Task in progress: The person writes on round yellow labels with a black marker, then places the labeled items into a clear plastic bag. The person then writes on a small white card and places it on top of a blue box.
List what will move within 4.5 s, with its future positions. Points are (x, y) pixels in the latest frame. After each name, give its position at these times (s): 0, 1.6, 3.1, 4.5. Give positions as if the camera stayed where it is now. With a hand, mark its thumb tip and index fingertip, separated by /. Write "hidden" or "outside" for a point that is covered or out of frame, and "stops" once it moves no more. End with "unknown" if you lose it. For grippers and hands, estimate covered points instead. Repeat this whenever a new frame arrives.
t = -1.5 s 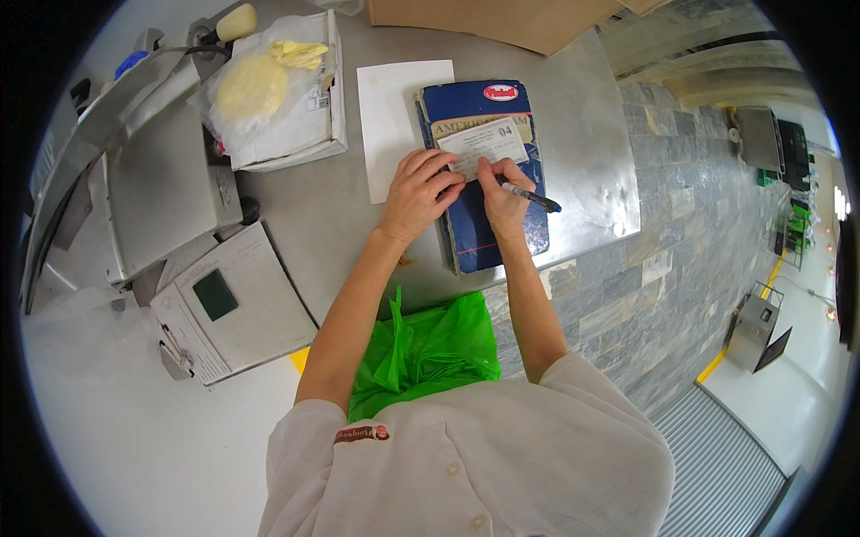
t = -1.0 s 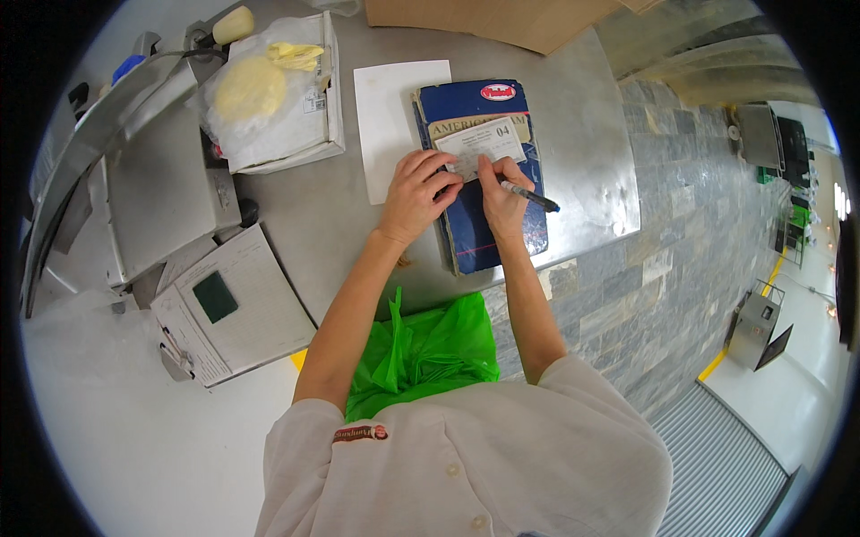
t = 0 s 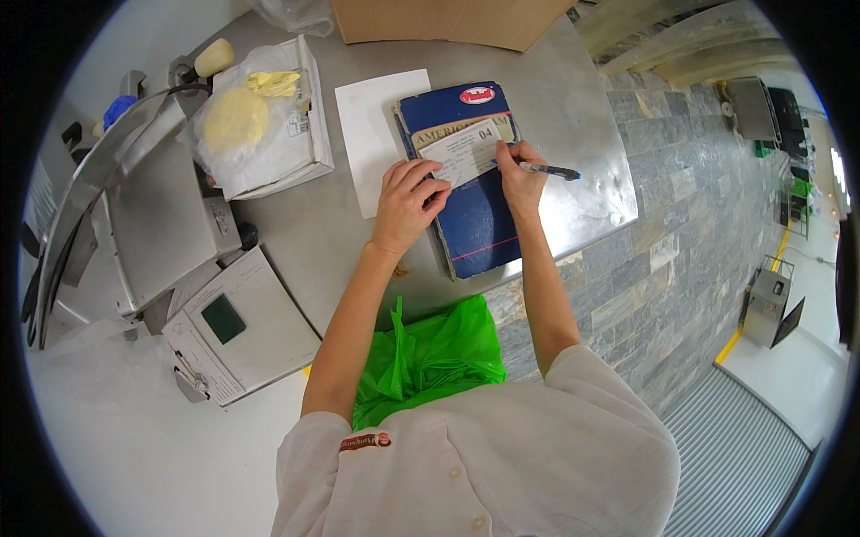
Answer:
black and blue pen: (540, 168) (521, 188) (510, 192) (539, 168)
left hand: (444, 193)/(442, 186) (434, 169)/(441, 150) (446, 184)/(447, 159) (445, 185)/(446, 160)
right hand: (498, 144)/(505, 163) (467, 162)/(474, 179) (465, 162)/(473, 177) (492, 146)/(499, 162)

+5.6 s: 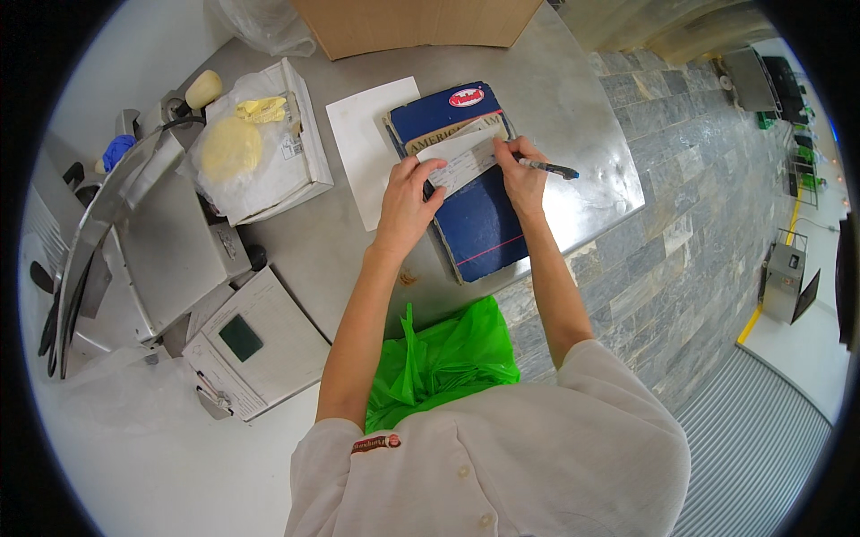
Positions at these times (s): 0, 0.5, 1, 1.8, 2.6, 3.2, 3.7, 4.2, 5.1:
black and blue pen: (540, 166) (537, 168) (565, 165) (512, 191) (513, 190) (514, 190) (542, 162) stops
left hand: (443, 190)/(443, 165) (462, 195)/(450, 173) (455, 181)/(445, 171) (438, 159)/(430, 154) (439, 161)/(432, 157) (441, 161)/(434, 156) (463, 192)/(450, 175) stops
right hand: (494, 142)/(501, 157) (497, 140)/(503, 157) (535, 134)/(536, 155) (459, 172)/(468, 184) (461, 168)/(470, 179) (465, 165)/(475, 179) (499, 138)/(504, 158) (490, 144)/(497, 159) (496, 140)/(502, 157)

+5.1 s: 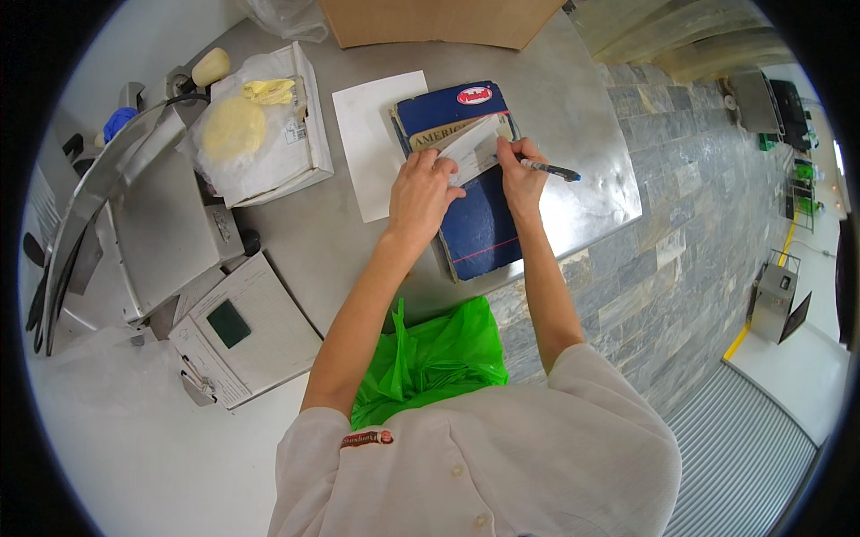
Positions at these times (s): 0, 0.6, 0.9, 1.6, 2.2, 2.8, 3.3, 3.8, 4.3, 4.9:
black and blue pen: (542, 166) (541, 169) (541, 170) (514, 192) (511, 195) (509, 194) (511, 189) (544, 165) stops
left hand: (460, 194)/(450, 172) (460, 193)/(450, 173) (459, 191)/(449, 174) (441, 153)/(434, 150) (440, 151)/(432, 148) (440, 152)/(431, 149) (438, 155)/(435, 148) (462, 190)/(451, 169) stops
right hand: (500, 140)/(505, 158) (503, 139)/(508, 158) (506, 137)/(511, 157) (460, 170)/(466, 184) (462, 170)/(470, 181) (463, 166)/(473, 180) (466, 163)/(476, 179) (498, 138)/(503, 158) stops

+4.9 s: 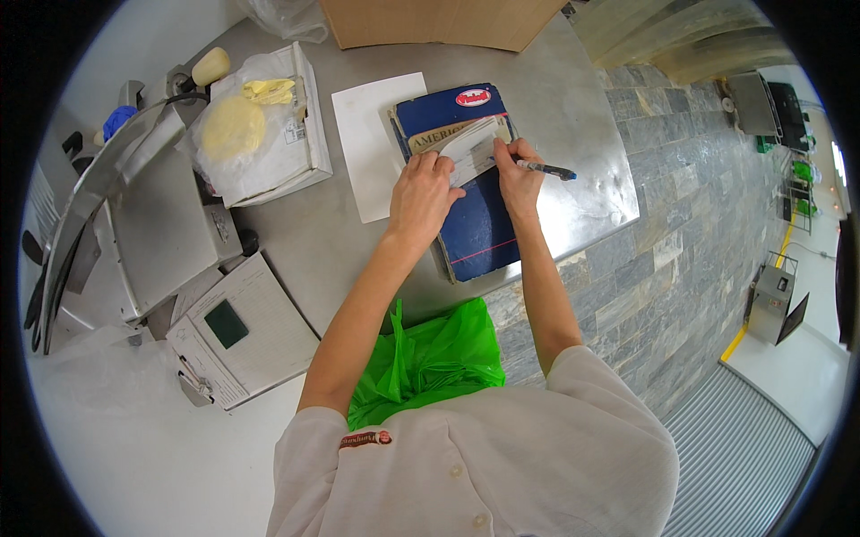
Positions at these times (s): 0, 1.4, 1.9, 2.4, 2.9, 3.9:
black and blue pen: (539, 166) (561, 175) (506, 197) (505, 199) (507, 195) (542, 163)
left hand: (460, 193)/(448, 171) (451, 182)/(445, 173) (441, 161)/(435, 156) (443, 159)/(436, 154) (442, 160)/(436, 155) (460, 186)/(450, 165)
right hand: (496, 142)/(501, 158) (530, 140)/(529, 162) (453, 174)/(461, 189) (459, 172)/(466, 183) (462, 167)/(471, 181) (500, 137)/(503, 159)

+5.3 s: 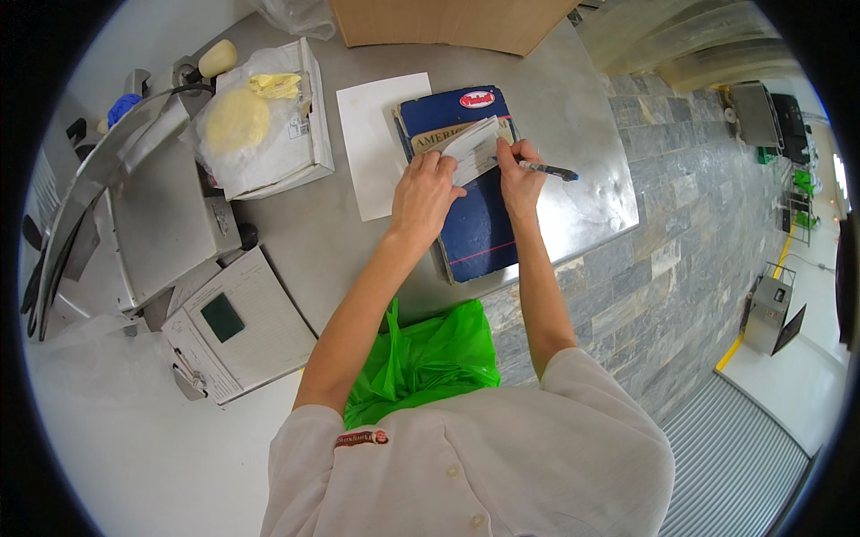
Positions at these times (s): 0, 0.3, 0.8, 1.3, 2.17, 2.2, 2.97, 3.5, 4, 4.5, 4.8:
black and blue pen: (540, 168) (539, 171) (546, 168) (535, 192) (505, 204) (504, 204) (507, 202) (509, 198) (545, 173) stops
left hand: (461, 192)/(451, 168) (461, 192)/(450, 170) (460, 188)/(449, 175) (448, 181)/(444, 180) (445, 159)/(434, 155) (445, 158)/(434, 154) (446, 157)/(437, 150) (445, 164)/(444, 154) (461, 194)/(451, 171) stops
right hand: (500, 142)/(505, 158) (500, 142)/(505, 160) (513, 138)/(516, 159) (499, 163)/(500, 183) (455, 179)/(463, 191) (454, 179)/(463, 191) (462, 171)/(471, 187) (464, 170)/(472, 185) (503, 144)/(507, 164) stops

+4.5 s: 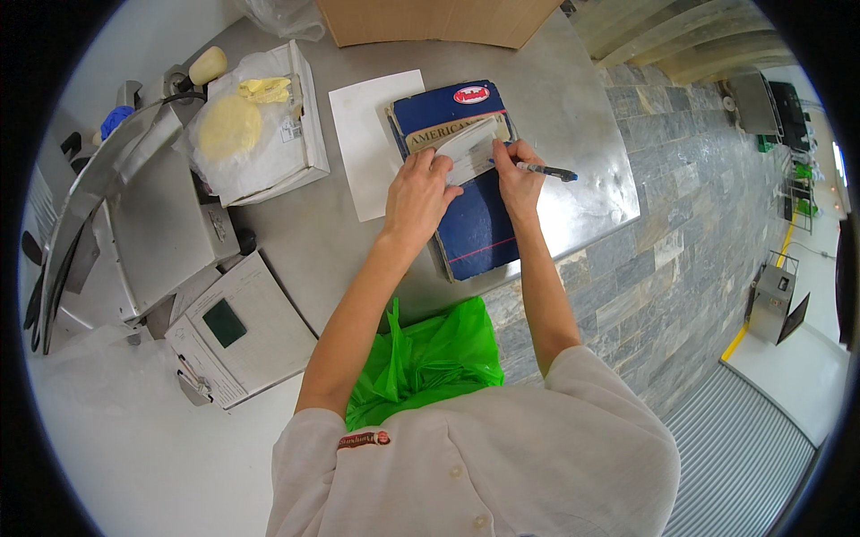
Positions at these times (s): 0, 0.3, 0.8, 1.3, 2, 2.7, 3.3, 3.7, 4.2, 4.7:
black and blue pen: (539, 169) (542, 170) (540, 170) (541, 166) (508, 194) (511, 198) (507, 196) (530, 185) (534, 167) (538, 171)
left hand: (459, 191)/(447, 170) (460, 192)/(447, 169) (460, 192)/(448, 170) (457, 189)/(445, 173) (436, 158)/(428, 151) (437, 157)/(432, 148) (437, 159)/(432, 150) (447, 171)/(444, 162) (458, 191)/(448, 168) (458, 190)/(448, 167)
right hand: (495, 143)/(501, 160) (497, 143)/(502, 161) (500, 142)/(507, 160) (504, 139)/(509, 158) (454, 170)/(462, 185) (460, 168)/(469, 181) (462, 164)/(471, 180) (487, 152)/(489, 174) (493, 144)/(497, 163) (494, 143)/(500, 163)

